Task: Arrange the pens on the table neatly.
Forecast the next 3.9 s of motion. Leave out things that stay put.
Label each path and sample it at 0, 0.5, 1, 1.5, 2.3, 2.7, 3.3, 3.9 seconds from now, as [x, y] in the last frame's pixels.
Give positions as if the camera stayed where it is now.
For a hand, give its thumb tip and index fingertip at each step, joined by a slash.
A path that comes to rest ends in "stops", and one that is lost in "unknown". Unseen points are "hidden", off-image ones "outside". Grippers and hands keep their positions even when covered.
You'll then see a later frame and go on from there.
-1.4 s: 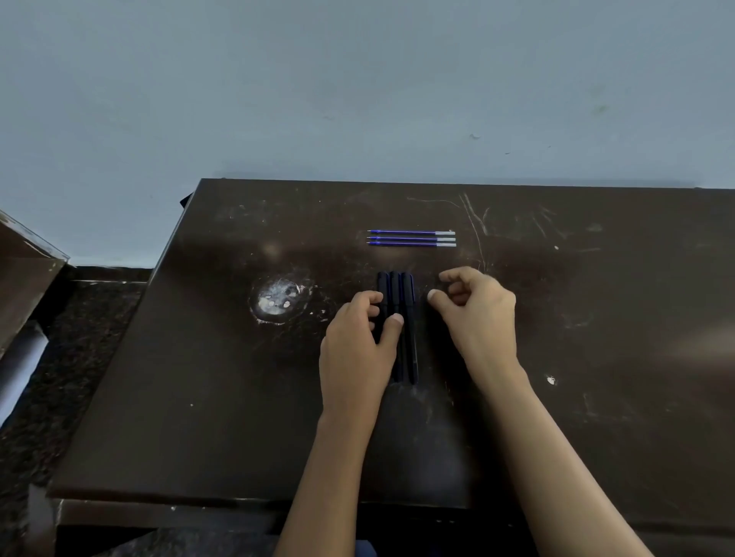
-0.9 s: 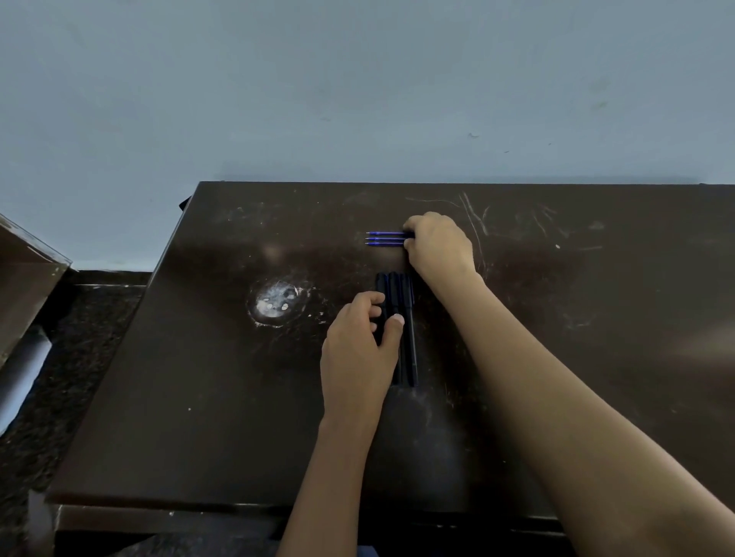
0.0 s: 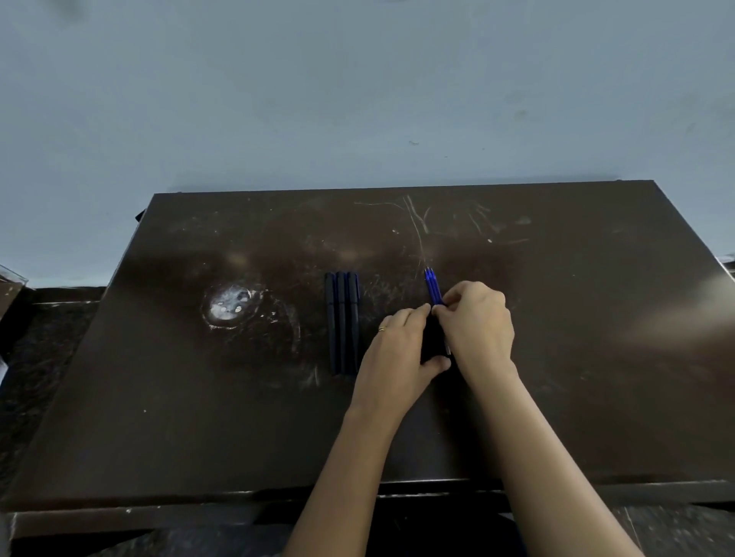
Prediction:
right hand: [440, 304]/[445, 298] [450, 307]/[448, 304] [452, 306]/[445, 303] [449, 303]/[442, 302] [465, 296]/[460, 291] [457, 306]/[446, 296] stops

